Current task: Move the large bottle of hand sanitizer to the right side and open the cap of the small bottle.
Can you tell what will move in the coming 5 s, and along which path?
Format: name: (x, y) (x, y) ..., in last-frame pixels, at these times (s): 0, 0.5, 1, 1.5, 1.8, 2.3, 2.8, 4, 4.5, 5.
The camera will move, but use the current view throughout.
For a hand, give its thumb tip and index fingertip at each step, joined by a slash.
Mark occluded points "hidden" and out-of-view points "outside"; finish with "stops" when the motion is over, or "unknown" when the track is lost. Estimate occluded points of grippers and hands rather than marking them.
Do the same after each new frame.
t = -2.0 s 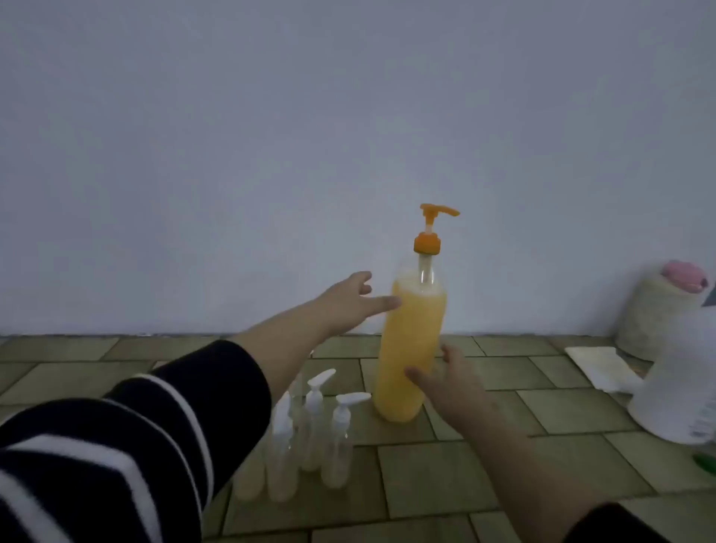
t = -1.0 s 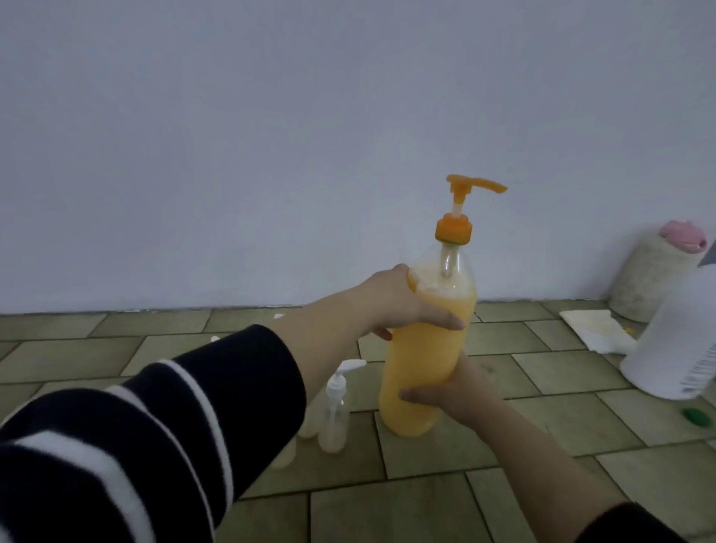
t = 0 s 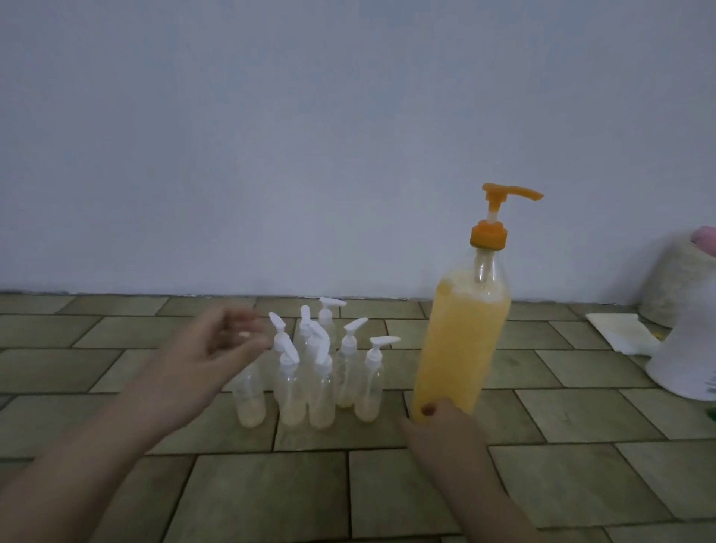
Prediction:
small clear bottle: (368, 394) (367, 393) (373, 408) (352, 414) (374, 410) (377, 416) (389, 406) (380, 413) stops
small clear bottle: (322, 397) (322, 397) (322, 397) (322, 397) (322, 397) (322, 397) (322, 397) (338, 425) (321, 440) (338, 429)
white pump cap with tube: (377, 352) (383, 354) (400, 347) (368, 333) (398, 326) (577, 367) (506, 523) hidden hidden hidden
white pump cap with tube: (323, 357) (323, 357) (323, 357) (323, 357) (323, 357) (323, 357) (323, 357) (340, 386) (341, 372) (363, 361)
left hand: (272, 341)/(266, 320) (299, 476)/(299, 462) (383, 418)/(388, 404) (351, 421)/(375, 405) (376, 412)/(398, 404) (392, 422)/(384, 405) (406, 425)/(372, 384) (358, 419)/(332, 395) (336, 433)/(339, 398) (354, 427)/(356, 392)
right hand: (401, 412)/(419, 408) (366, 361)/(369, 359) (377, 356)/(374, 360) (378, 350)/(398, 308) (382, 344)/(397, 315) (569, 371)/(582, 341) (486, 542)/(479, 533) (410, 462)/(418, 433) (341, 378)/(334, 350) (341, 378)/(361, 320)

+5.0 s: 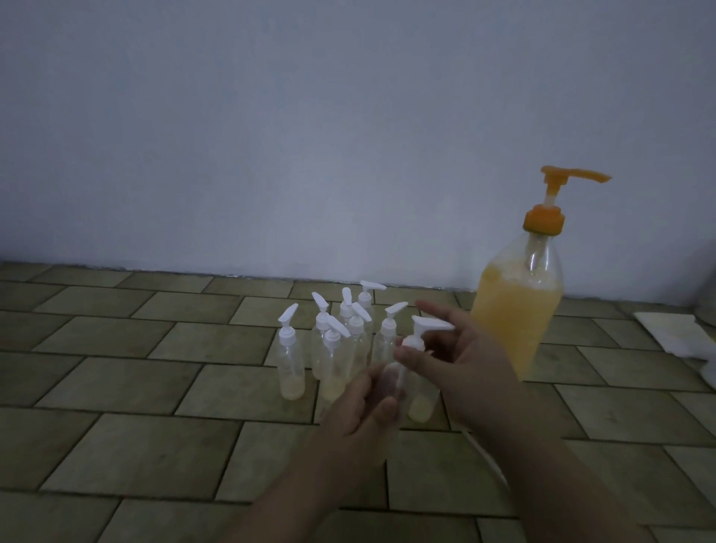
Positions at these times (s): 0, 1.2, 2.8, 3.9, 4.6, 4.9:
small clear bottle: (333, 373) (332, 374) (357, 402) (354, 394) stops
small clear bottle: (290, 371) (290, 371) (290, 371) (289, 371) (323, 405) (331, 404)
white pump cap with tube: (414, 339) (512, 495) stops
white pump cap with tube: (333, 334) (334, 334) (434, 328) (472, 513) (472, 519) (472, 522)
white pump cap with tube: (286, 328) (286, 328) (286, 328) (287, 329) (352, 314) (349, 329)
left hand: (403, 401)/(402, 370) (353, 367)/(318, 352) (382, 400)/(376, 366) (308, 364)/(272, 356) (356, 366)/(357, 387) (340, 392)/(366, 394)
right hand: (392, 354)/(410, 301) (532, 480)/(516, 469) (435, 328)/(443, 290) (467, 478)/(462, 516) (328, 315)/(345, 311) (365, 332)/(366, 301)

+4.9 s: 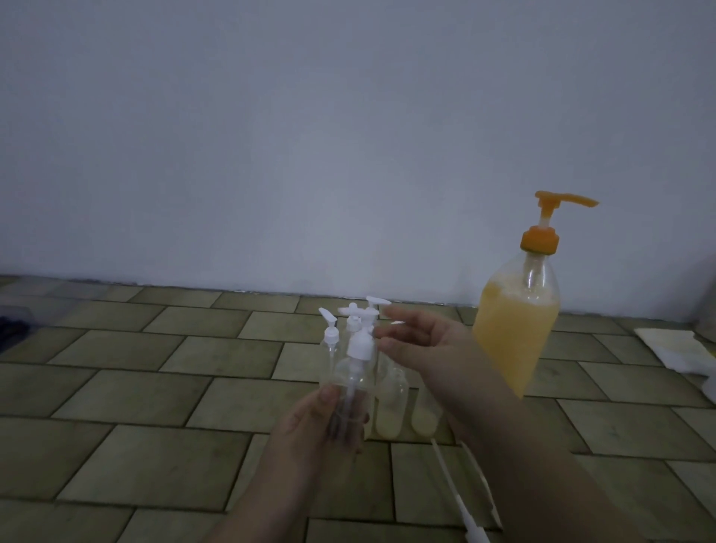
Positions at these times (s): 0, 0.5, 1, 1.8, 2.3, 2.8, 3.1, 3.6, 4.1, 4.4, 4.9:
small clear bottle: (347, 409) (372, 429) (349, 419) (318, 403) stops
small clear bottle: (329, 365) (329, 365) (329, 365) (329, 365) (332, 363) (280, 302) (358, 353) (368, 402) (364, 406) (360, 397) (285, 323)
white pump cap with tube: (360, 341) (408, 354) (446, 310) (511, 503) (498, 491) (504, 516) stops
white pump cap with tube: (330, 328) (330, 328) (330, 328) (330, 328) (332, 328) (263, 249) (383, 301) (422, 334) (407, 330) (431, 309) (580, 430)
left hand: (353, 399)/(375, 404) (386, 423)/(401, 427) (363, 405)/(376, 403) (334, 404)/(314, 370) (332, 372)/(334, 342) (269, 273)/(282, 276) (363, 352)/(373, 342) (389, 398)/(399, 358) (386, 384)/(398, 356) (379, 379)/(393, 357) (294, 319)/(288, 292)
right hand: (374, 344)/(374, 315) (365, 361)/(389, 298) (438, 315)/(445, 278) (495, 520)/(504, 500) (504, 457)/(504, 473) (493, 407)/(497, 405) (415, 292)/(407, 292) (391, 347)/(391, 321) (412, 350)/(442, 261) (422, 334)/(435, 254) (575, 455)/(596, 437)

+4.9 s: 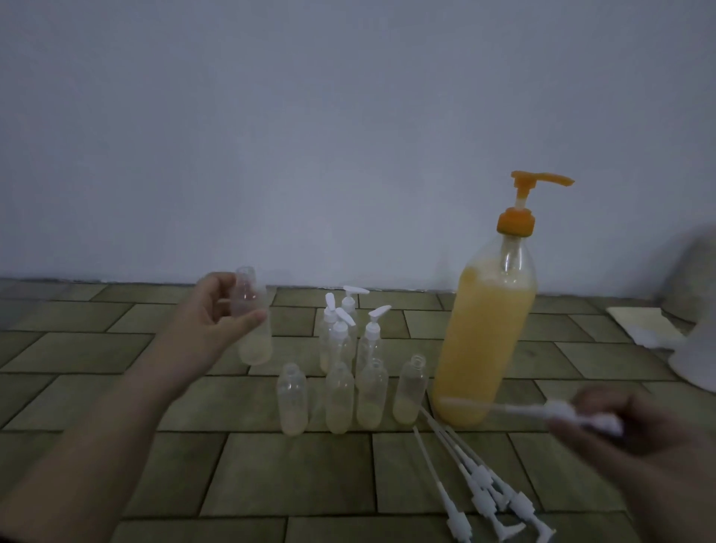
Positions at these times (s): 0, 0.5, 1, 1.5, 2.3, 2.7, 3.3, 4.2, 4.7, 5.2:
small clear bottle: (251, 318) (266, 356) (275, 379) stops
small clear bottle: (327, 347) (327, 347) (327, 347) (325, 340) (319, 322) (340, 377) (355, 352) (307, 345) (288, 343) (288, 343)
white pump cap with tube: (557, 413) hidden hidden hidden hidden (479, 532) (479, 532) hidden hidden hidden
white pump cap with tube: (330, 309) (330, 309) (330, 309) (332, 291) (336, 247) (376, 286) (409, 262) hidden hidden hidden

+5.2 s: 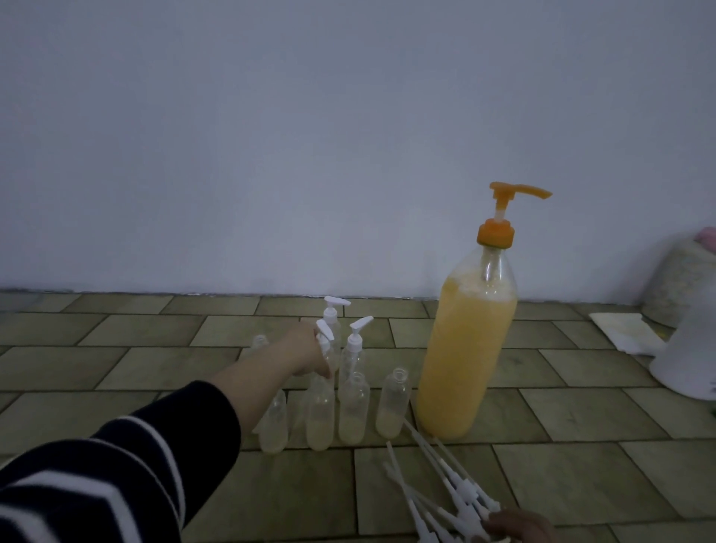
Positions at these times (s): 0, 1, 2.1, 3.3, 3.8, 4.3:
small clear bottle: (328, 375) (352, 407) (256, 465) hidden (265, 457) (265, 457)
small clear bottle: (351, 363) (351, 363) (351, 363) (350, 359) (380, 310) (361, 391)
white pump cap with tube: (333, 337) (376, 334) (537, 439) hidden hidden hidden
white pump cap with tube: (356, 335) (356, 335) (356, 335) (357, 332) (337, 260) (345, 304)

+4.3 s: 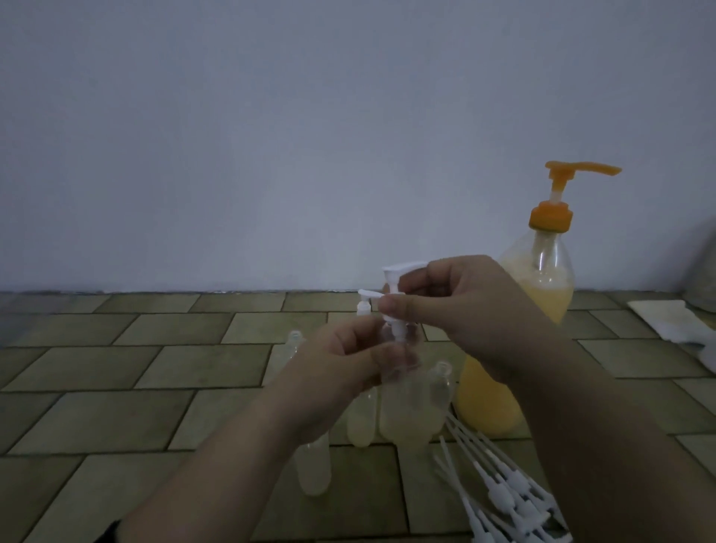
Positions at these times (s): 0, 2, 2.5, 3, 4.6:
small clear bottle: (405, 386) (354, 450) stops

